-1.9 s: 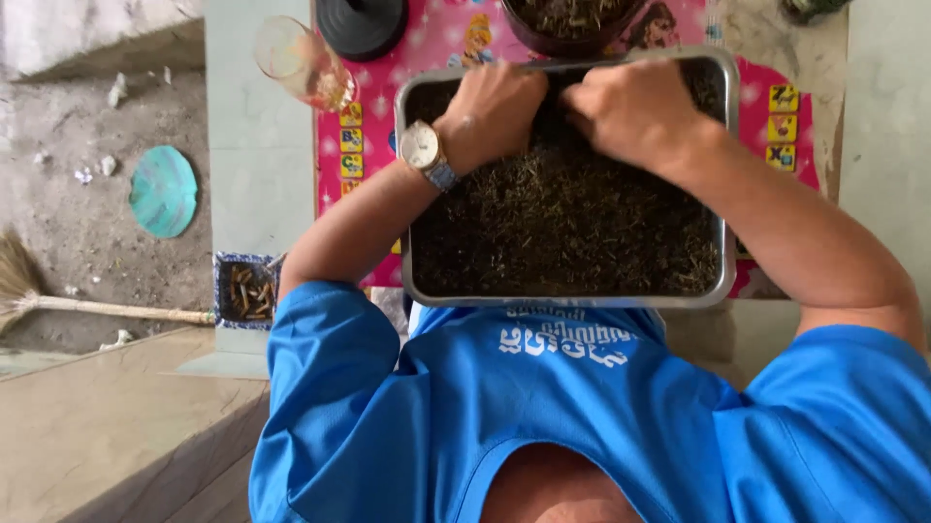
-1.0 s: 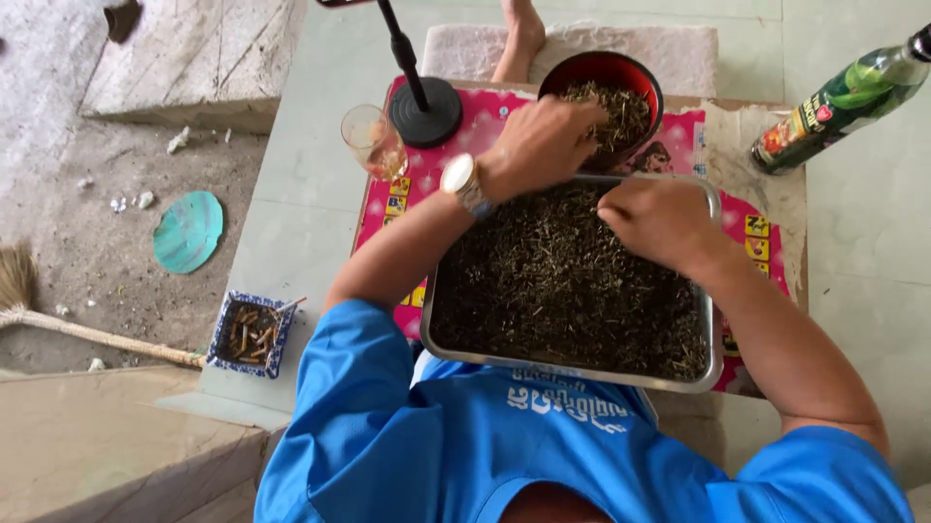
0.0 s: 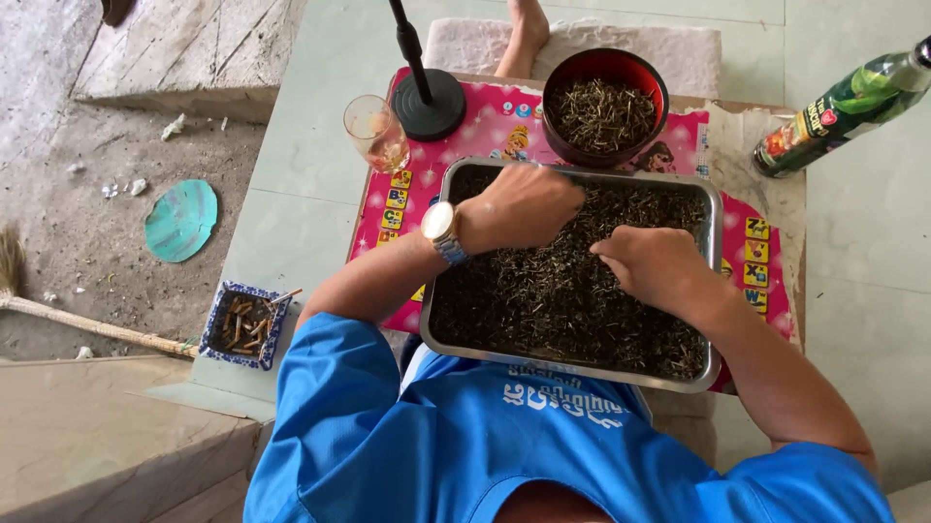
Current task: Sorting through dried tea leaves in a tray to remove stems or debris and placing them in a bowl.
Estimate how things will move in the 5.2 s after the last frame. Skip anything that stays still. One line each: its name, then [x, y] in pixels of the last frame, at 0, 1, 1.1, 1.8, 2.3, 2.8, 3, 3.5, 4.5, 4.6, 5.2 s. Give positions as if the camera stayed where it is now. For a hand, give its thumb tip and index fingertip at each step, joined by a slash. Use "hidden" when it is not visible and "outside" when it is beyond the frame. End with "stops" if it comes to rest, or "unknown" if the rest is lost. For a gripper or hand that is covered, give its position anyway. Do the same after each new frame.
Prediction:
left hand: [564, 202]/[555, 210] [558, 255]/[547, 257] [553, 258]/[541, 259] [557, 259]/[557, 258] [553, 236]/[555, 239] [560, 246]/[559, 244] [555, 242]/[553, 248] [540, 237]/[537, 238] [534, 232]/[528, 223] [541, 249]/[536, 238] [557, 254]/[551, 250]
right hand: [605, 257]/[610, 254] [629, 142]/[630, 150] [633, 106]/[623, 114] [608, 265]/[613, 256] [605, 260]/[612, 251] [591, 260]/[601, 253] [592, 253]/[601, 248] [588, 262]/[593, 257] [609, 155]/[613, 124] [593, 225]/[598, 211] [601, 248]/[605, 259]

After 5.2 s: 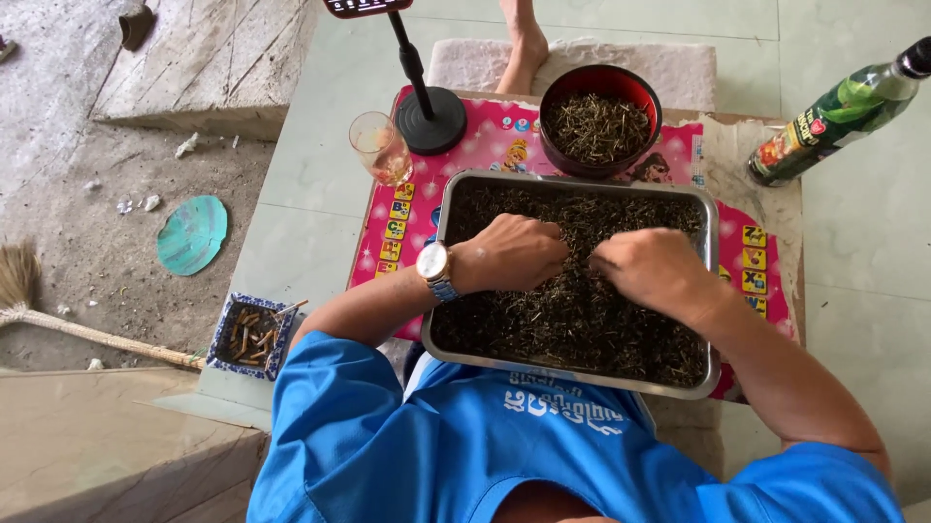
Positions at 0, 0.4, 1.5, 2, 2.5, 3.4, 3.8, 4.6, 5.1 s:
left hand: [556, 262]/[550, 258] [534, 268]/[535, 267] [534, 247]/[533, 235] [553, 276]/[554, 268] [532, 280]/[534, 270] [556, 264]/[552, 257] [550, 264]/[542, 260] [549, 275]/[549, 269] [535, 260]/[541, 255]
right hand: [600, 254]/[605, 265] [589, 192]/[589, 167] [609, 162]/[608, 137] [577, 279]/[586, 267] [577, 280]/[582, 265] [583, 257]/[594, 250] [576, 262]/[582, 251] [585, 248]/[590, 248] [594, 205]/[597, 180]

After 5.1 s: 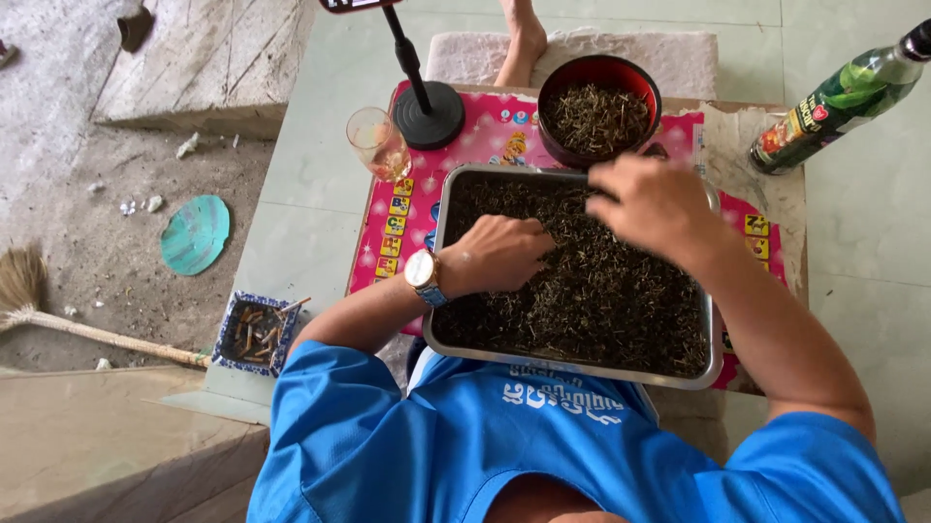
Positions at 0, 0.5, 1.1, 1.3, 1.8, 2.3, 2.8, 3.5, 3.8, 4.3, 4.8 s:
left hand: [533, 256]/[539, 251] [549, 265]/[545, 262] [579, 143]/[570, 146] [584, 148]/[570, 152] [534, 245]/[530, 234] [549, 278]/[553, 263] [549, 275]/[551, 265] [556, 249]/[552, 246] [557, 220]/[547, 221] [541, 220]/[532, 205] [550, 261]/[543, 257]
right hand: [593, 201]/[596, 175] [573, 268]/[583, 261] [574, 270]/[580, 264] [575, 265]/[580, 260] [610, 137]/[620, 132] [577, 279]/[588, 264] [586, 266]/[590, 263] [583, 245]/[583, 244] [605, 197]/[608, 200] [591, 225]/[602, 210] [571, 265]/[582, 260]

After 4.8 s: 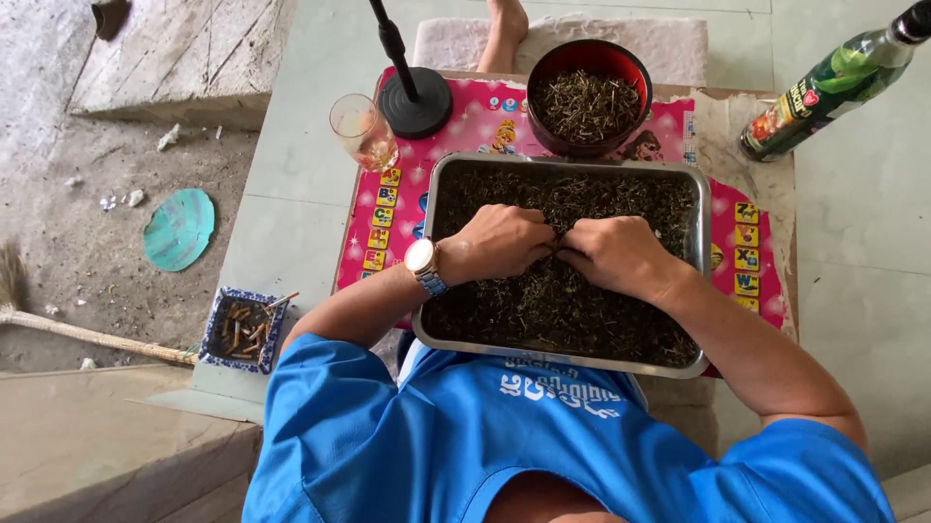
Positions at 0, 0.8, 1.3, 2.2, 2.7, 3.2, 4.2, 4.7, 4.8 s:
left hand: [543, 251]/[536, 246] [531, 249]/[522, 244] [543, 260]/[541, 250] [515, 225]/[514, 221] [548, 219]/[557, 219] [539, 238]/[539, 237] [538, 221]/[549, 212] [542, 236]/[541, 231] [542, 238]/[539, 230]
right hand: [564, 255]/[575, 249] [569, 251]/[574, 226] [569, 241]/[575, 241] [632, 209]/[626, 196] [586, 214]/[593, 214] [586, 241]/[591, 240] [610, 126]/[606, 115] [582, 220]/[586, 210] [579, 219]/[585, 214]

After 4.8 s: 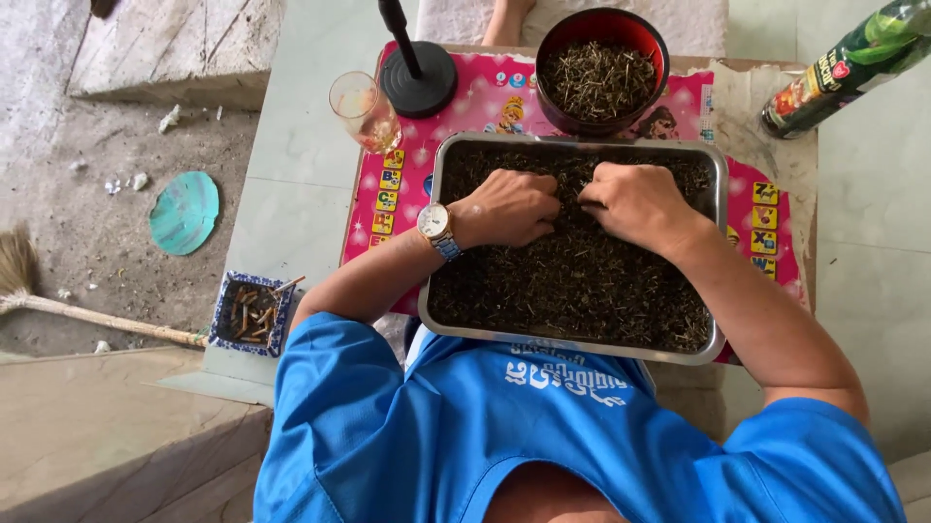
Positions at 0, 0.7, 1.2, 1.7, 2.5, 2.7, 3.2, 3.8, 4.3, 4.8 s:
left hand: [545, 225]/[542, 217] [552, 203]/[539, 201] [576, 69]/[570, 89] [548, 195]/[543, 195] [551, 218]/[541, 214] [551, 206]/[546, 212] [581, 131]/[571, 140] [539, 240]/[530, 235] [538, 223]/[535, 229] [573, 126]/[576, 134]
right hand: [583, 205]/[589, 200] [577, 192]/[586, 188] [588, 188]/[593, 186] [611, 100]/[617, 92] [567, 231]/[574, 206] [570, 232]/[575, 218] [573, 237]/[573, 219] [573, 219]/[574, 215] [573, 233]/[580, 227] [587, 221]/[578, 224]

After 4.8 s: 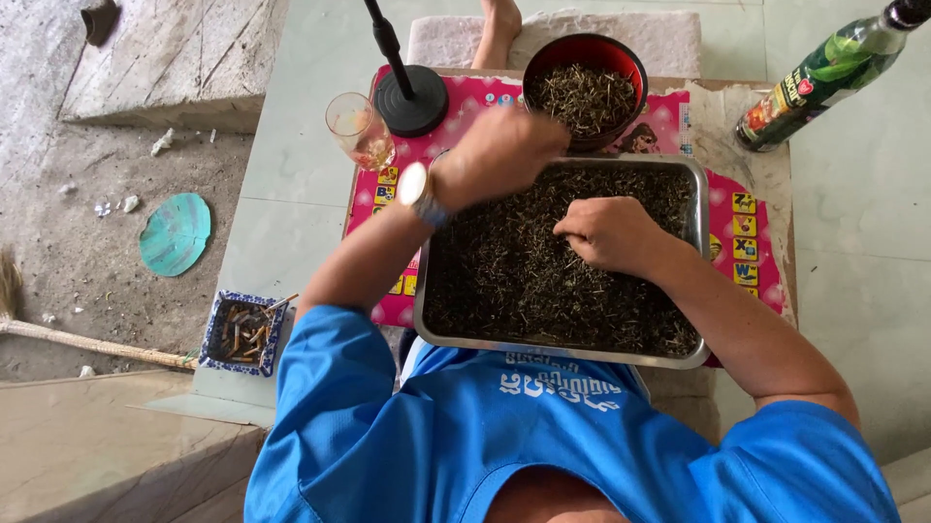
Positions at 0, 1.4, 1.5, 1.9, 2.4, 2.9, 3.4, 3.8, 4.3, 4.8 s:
clump of dried tea leaves: hidden hidden hidden hidden hidden hidden hidden hidden [554, 267] [553, 215]
left hand: [555, 144]/[558, 151] [540, 227]/[532, 230] [547, 207]/[535, 206] [559, 86]/[569, 85] [524, 254]/[532, 249] [540, 205]/[532, 214] [570, 82]/[581, 78] [524, 270]/[524, 235] [500, 312]/[524, 265] [531, 231]/[535, 203]
right hand: [573, 234]/[565, 237] [568, 250]/[578, 247] [571, 245]/[581, 246] [596, 106]/[589, 96] [565, 255]/[573, 245] [576, 250]/[582, 251] [602, 99]/[599, 84] [588, 251]/[591, 222] [584, 298]/[573, 241] [563, 224]/[568, 193]

